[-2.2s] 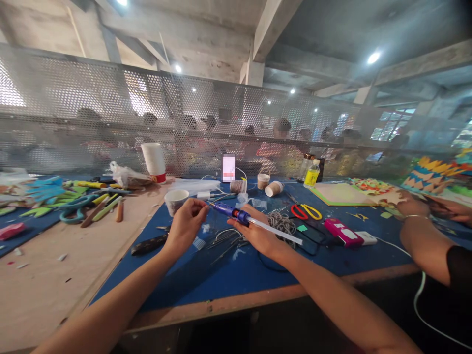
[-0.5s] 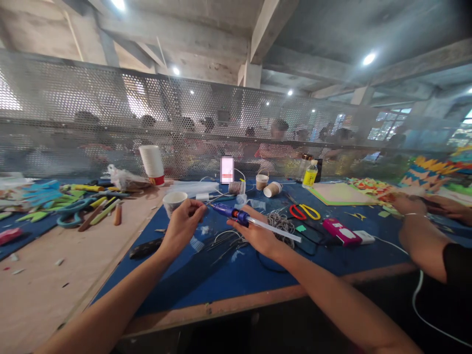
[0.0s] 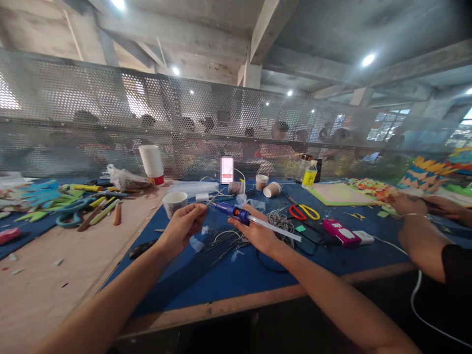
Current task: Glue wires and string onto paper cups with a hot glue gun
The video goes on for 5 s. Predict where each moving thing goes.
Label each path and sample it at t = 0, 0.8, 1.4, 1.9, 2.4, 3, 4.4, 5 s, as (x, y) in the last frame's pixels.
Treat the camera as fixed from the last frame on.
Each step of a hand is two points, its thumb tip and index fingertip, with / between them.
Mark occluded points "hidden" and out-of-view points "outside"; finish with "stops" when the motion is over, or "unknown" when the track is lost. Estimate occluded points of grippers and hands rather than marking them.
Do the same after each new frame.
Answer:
blue hot glue gun: (236, 212) (247, 210) (244, 214) (266, 205) (279, 208) (275, 207) stops
thin gray string-wrapped wire: (212, 200) (212, 199) (213, 199) (215, 198) (219, 199) (214, 200) (221, 204) (221, 206)
left hand: (209, 206)/(204, 215) (208, 207)/(203, 218) (210, 207)/(206, 219) (210, 207)/(209, 218) (213, 210)/(211, 221) (211, 208)/(208, 219) (216, 213)/(215, 220) (214, 211)/(219, 220)
right hand: (230, 220)/(238, 221) (252, 219)/(254, 209) (251, 222)/(251, 212) (272, 212)/(274, 205) (281, 211)/(285, 207) (214, 213)/(216, 210) (221, 209)/(223, 208) (221, 209)/(222, 210)

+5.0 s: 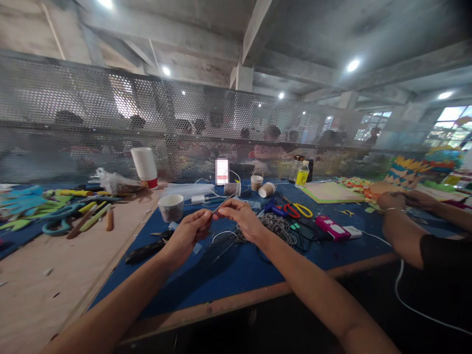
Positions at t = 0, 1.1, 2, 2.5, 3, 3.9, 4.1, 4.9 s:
right hand: (219, 210)/(219, 211) (218, 211)/(220, 211) (219, 210)/(223, 211) (221, 210)/(225, 211) (219, 211)/(223, 213) (219, 213)/(218, 210) (224, 203)/(217, 207) (227, 200)/(224, 202)

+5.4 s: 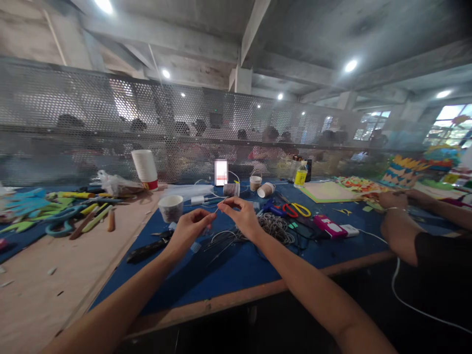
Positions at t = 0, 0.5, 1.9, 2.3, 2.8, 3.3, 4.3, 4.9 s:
blue hot glue gun: (269, 206) (269, 206) (269, 206) (269, 204) (277, 196) (241, 209) (241, 214) (241, 214)
thin gray string-wrapped wire: (216, 211) (216, 212) (218, 202) (221, 202) (217, 203) (211, 202) (214, 203) (215, 202)
right hand: (220, 205)/(220, 206) (219, 205)/(221, 208) (273, 195)/(271, 194) (272, 207)/(276, 205) (277, 199)/(281, 195) (238, 220)/(239, 219) (238, 222)/(246, 222) (238, 222)/(246, 223)

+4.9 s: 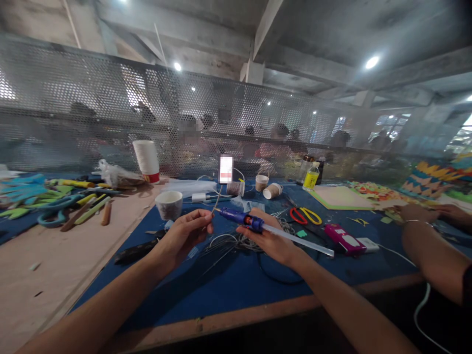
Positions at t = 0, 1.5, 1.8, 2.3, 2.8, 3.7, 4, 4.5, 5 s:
blue hot glue gun: (245, 219) (248, 213) (247, 214) (249, 209) (250, 209) (250, 209) (253, 207) (251, 209) (249, 214)
right hand: (240, 229)/(250, 231) (242, 226)/(244, 222) (241, 227)/(240, 219) (243, 224)/(243, 225) (245, 222)/(247, 230) (244, 223)/(246, 229) (247, 220)/(248, 230) (245, 222)/(246, 229) (242, 227)/(243, 228)

